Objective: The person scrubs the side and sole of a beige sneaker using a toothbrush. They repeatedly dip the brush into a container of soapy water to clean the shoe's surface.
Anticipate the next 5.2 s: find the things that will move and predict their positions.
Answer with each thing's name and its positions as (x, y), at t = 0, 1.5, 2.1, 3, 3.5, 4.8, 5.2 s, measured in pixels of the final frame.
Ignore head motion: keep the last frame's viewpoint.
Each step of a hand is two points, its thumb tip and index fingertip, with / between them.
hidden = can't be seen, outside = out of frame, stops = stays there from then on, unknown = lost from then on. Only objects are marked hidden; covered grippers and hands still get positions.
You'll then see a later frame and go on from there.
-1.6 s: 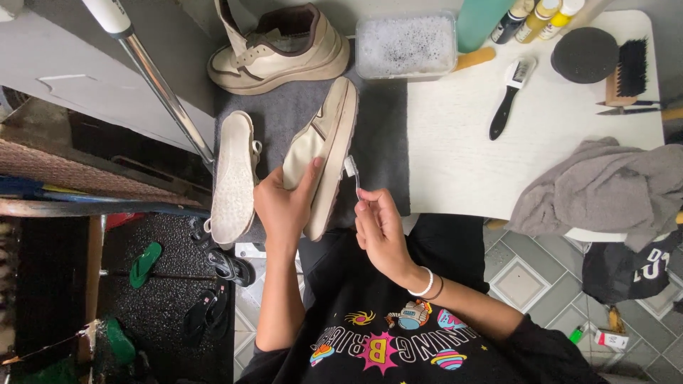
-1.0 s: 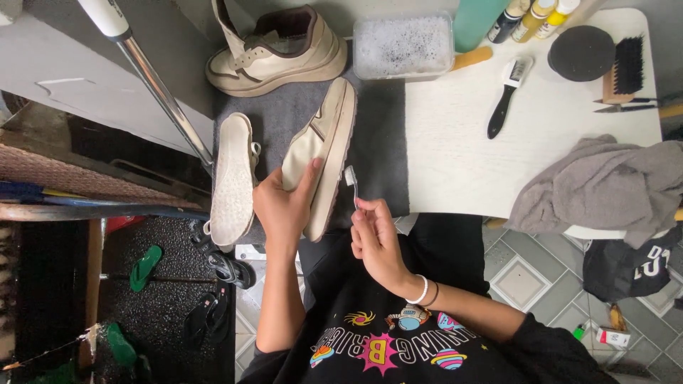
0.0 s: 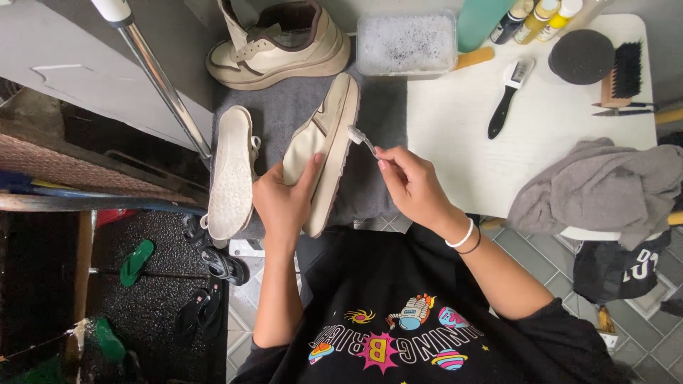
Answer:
toothbrush: (374, 149) (391, 133) (393, 115) (373, 180) (381, 157) (435, 51) (395, 103)
right hand: (382, 164)/(379, 166) (402, 143)/(398, 148) (404, 119)/(409, 128) (383, 181)/(387, 188) (388, 159)/(391, 170) (447, 52)/(439, 64) (411, 109)/(402, 109)

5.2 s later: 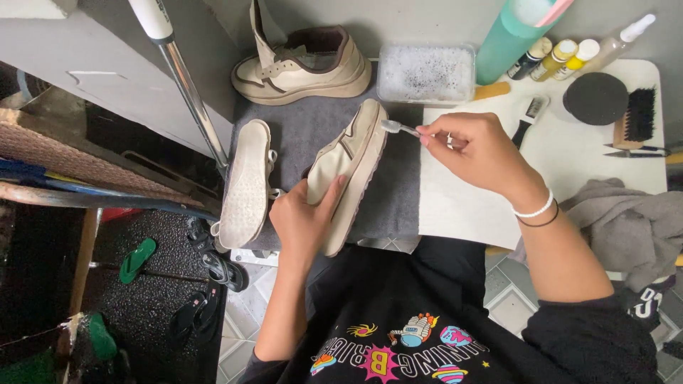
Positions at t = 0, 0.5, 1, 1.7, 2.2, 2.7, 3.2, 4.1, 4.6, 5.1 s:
toothbrush: (415, 132) (407, 147) (415, 130) (414, 125) (415, 127) (416, 112) (410, 137) (409, 140) (405, 154) (395, 176)
right hand: (431, 140)/(422, 139) (416, 152)/(420, 160) (426, 137)/(432, 146) (420, 131)/(418, 131) (419, 133)/(420, 130) (421, 120)/(421, 118) (418, 144)/(415, 142) (419, 147)/(421, 156) (413, 156)/(420, 170) (402, 182)/(404, 191)

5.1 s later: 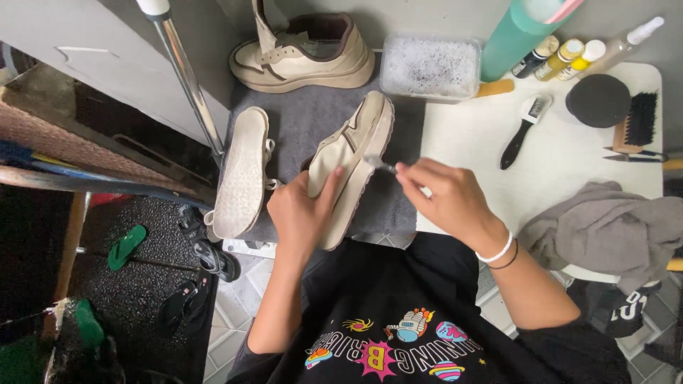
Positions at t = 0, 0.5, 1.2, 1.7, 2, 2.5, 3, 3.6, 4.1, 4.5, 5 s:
toothbrush: (395, 171) (386, 179) (392, 180) (401, 168) (411, 144) (418, 121) (422, 110) (418, 126) (420, 131) (414, 137) (416, 135)
right hand: (402, 177)/(403, 186) (391, 185)/(398, 197) (399, 185)/(403, 197) (405, 171)/(409, 183) (420, 150)/(420, 160) (425, 128)/(428, 132) (430, 118)/(428, 117) (426, 132)/(422, 131) (431, 137)/(431, 146) (424, 143)/(426, 151) (423, 142)/(424, 152)

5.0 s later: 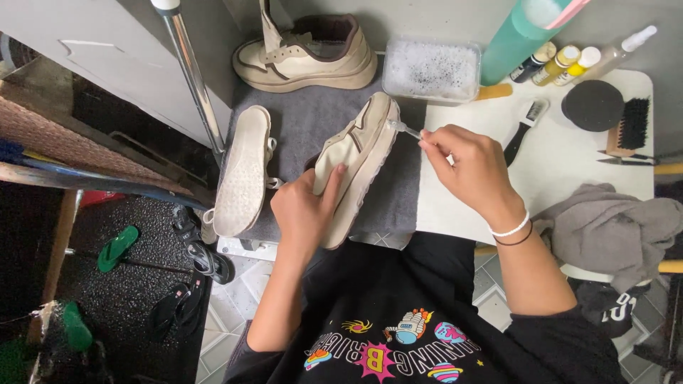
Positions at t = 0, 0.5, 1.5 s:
toothbrush: (419, 135) (407, 151) (394, 200)
right hand: (427, 142)/(428, 153) (414, 156)/(416, 167) (396, 206)/(401, 211)

